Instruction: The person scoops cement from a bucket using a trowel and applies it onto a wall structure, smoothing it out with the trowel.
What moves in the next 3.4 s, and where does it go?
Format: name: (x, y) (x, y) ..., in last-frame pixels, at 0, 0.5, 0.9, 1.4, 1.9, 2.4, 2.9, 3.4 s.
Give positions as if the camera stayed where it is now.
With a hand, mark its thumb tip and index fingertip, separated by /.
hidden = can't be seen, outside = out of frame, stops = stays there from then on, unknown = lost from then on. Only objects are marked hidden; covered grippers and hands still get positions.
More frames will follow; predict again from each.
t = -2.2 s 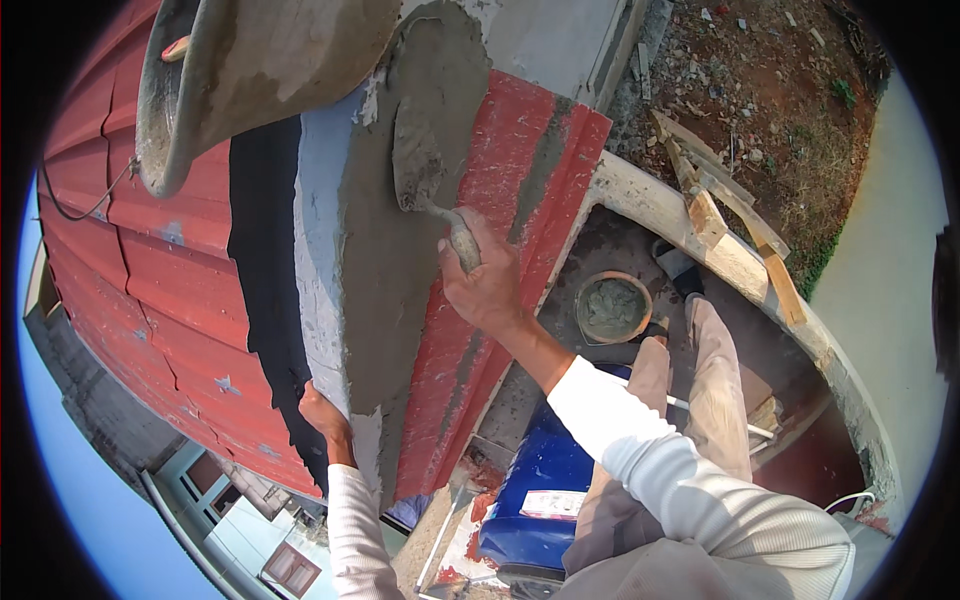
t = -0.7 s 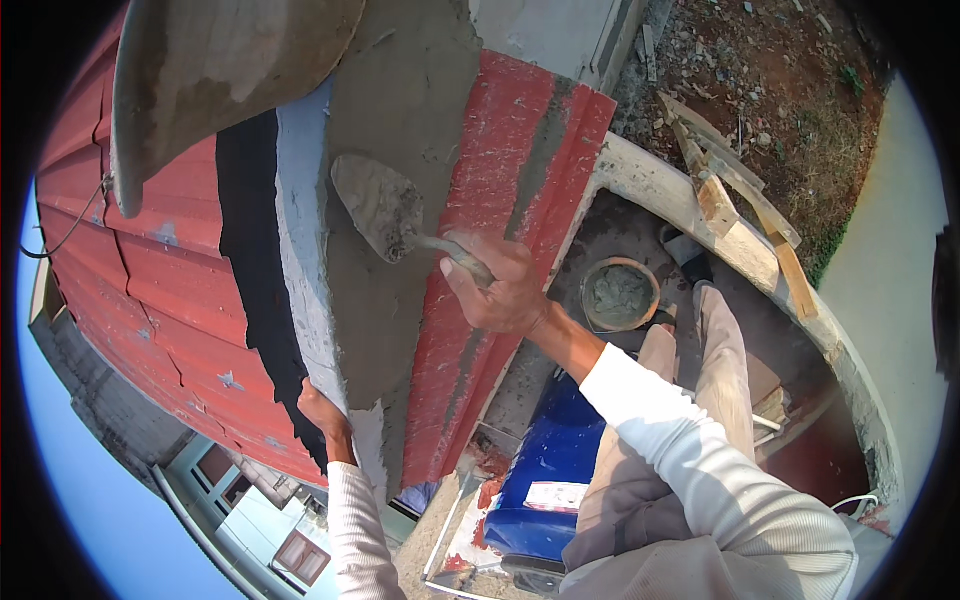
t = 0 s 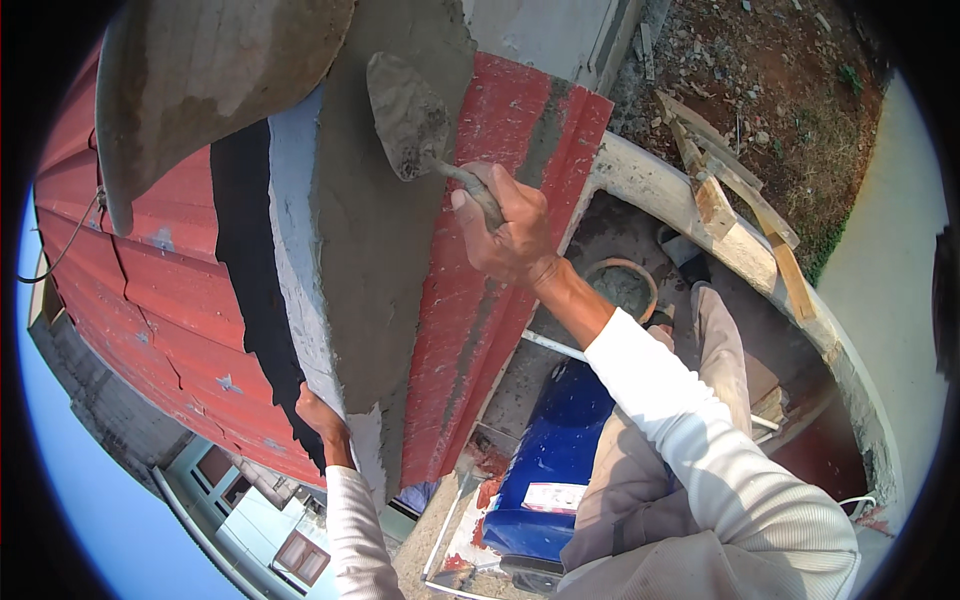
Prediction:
metal trowel with wooden handle: (426, 154) (458, 140) (468, 120) (473, 119) (477, 122) (484, 104) (487, 113) (467, 163)
right hand: (456, 204)/(458, 186) (484, 175)/(490, 169) (475, 145)/(481, 143) (490, 134)/(491, 154) (498, 133)/(496, 152) (499, 103)/(496, 129) (507, 115)/(504, 147) (499, 161)/(491, 191)

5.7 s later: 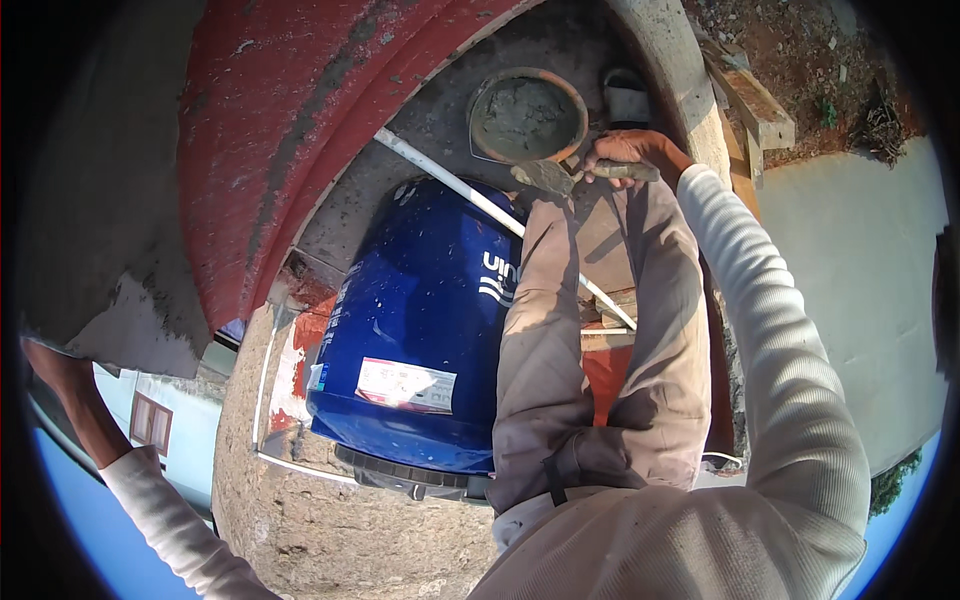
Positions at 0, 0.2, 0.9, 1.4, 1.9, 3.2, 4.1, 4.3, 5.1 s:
metal trowel with wooden handle: (573, 178) (599, 207) hidden hidden hidden hidden (630, 230) (669, 165) hidden
right hand: (596, 160)/(600, 172) (620, 198)/(608, 214) unknown

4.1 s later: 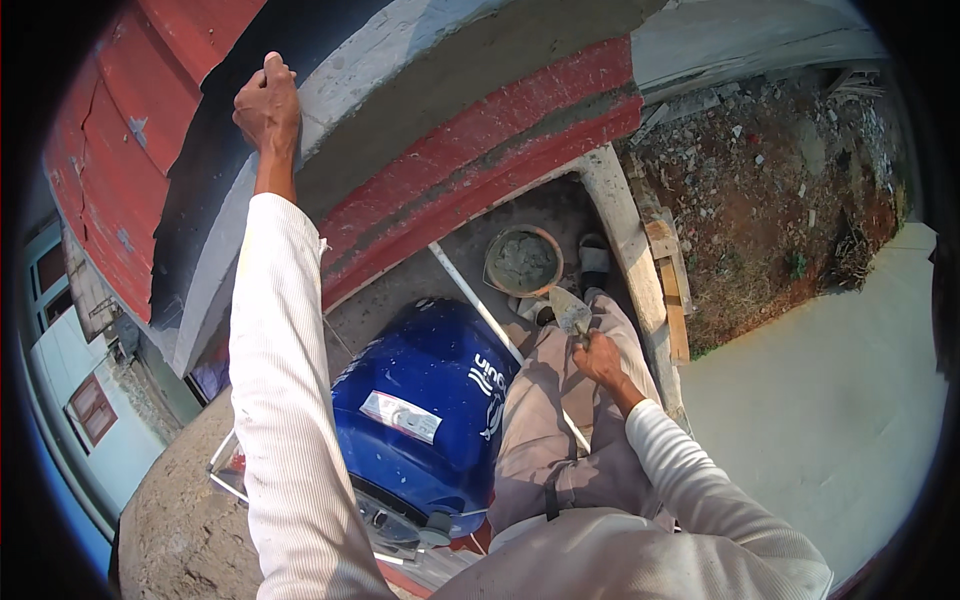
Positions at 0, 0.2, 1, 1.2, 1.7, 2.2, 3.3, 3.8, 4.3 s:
metal trowel with wooden handle: (578, 324) (599, 274) (536, 89) (502, 116) (531, 93) (576, 69) (655, 52) (685, 54) (656, 75)
left hand: (275, 57)/(288, 70) (248, 151)/(273, 136) (561, 400)/(541, 404) (563, 396)/(544, 403) (567, 391)/(549, 401) (559, 392)/(541, 399) (551, 393)/(530, 399) (542, 386)/(527, 396) (544, 387)/(529, 398)
right hand: (578, 338)/(587, 331) (599, 300)/(608, 286) (560, 122)/(555, 108) (526, 136)/(520, 124) (543, 113)/(539, 104) (581, 101)/(580, 90) (660, 72)/(663, 66) (683, 72)/(687, 66) (666, 87)/(662, 75)

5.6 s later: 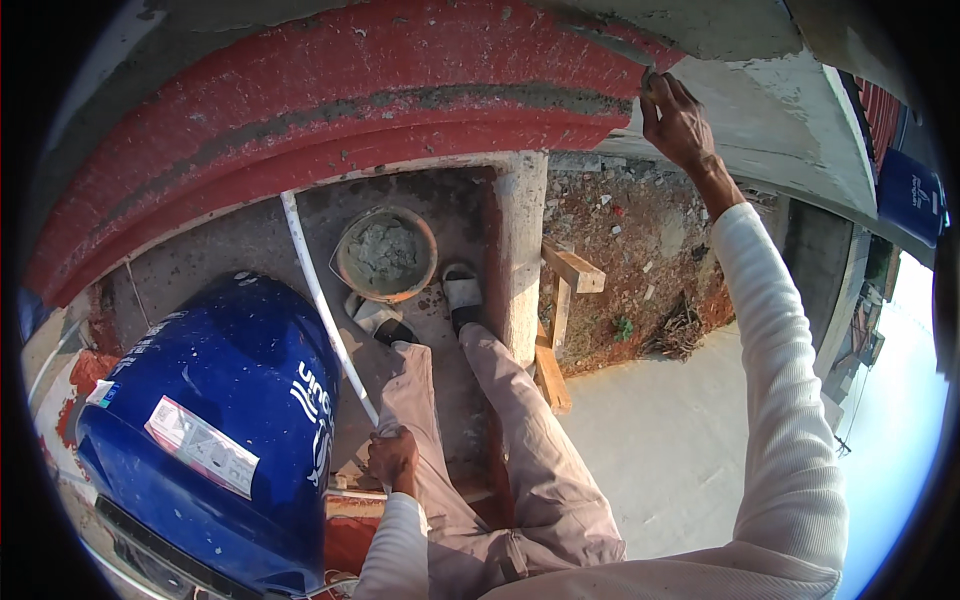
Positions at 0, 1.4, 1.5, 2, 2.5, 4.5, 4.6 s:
metal trowel with wooden handle: (642, 60) (717, 65) (686, 61) (500, 8) (390, 3) (425, 254) (425, 255)
left hand: (400, 427)/(379, 434) (393, 419)/(368, 428) (393, 420)/(370, 430) (409, 422)/(392, 434) (416, 421)/(396, 431) (416, 432)/(399, 443) (415, 431)/(398, 443)
right hand: (645, 86)/(651, 75) (688, 94)/(699, 89) (679, 100)/(689, 90) (512, 60)/(513, 43) (409, 48)/(418, 33) (443, 261)/(439, 241) (445, 267)/(440, 248)

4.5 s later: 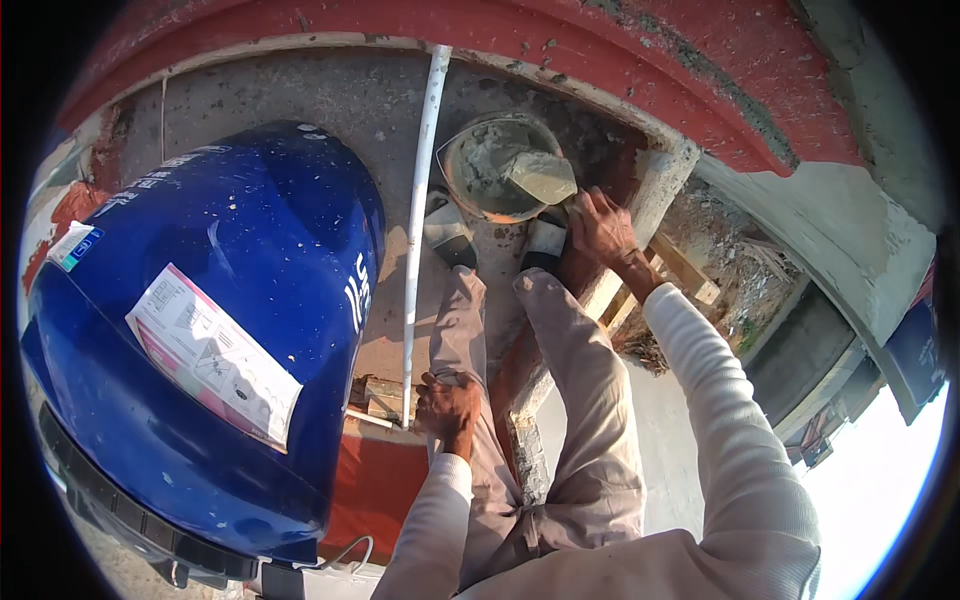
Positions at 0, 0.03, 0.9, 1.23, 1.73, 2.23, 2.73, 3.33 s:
metal trowel with wooden handle: (558, 189) (564, 191) hidden hidden hidden hidden (885, 97) (540, 194)
left hand: (460, 371)/(433, 377) (459, 369)/(433, 376) (471, 355)/(443, 362) (468, 357)/(440, 364) (461, 353)/(433, 356) (455, 352)/(433, 356) (455, 351)/(426, 356) (464, 367)/(434, 372)

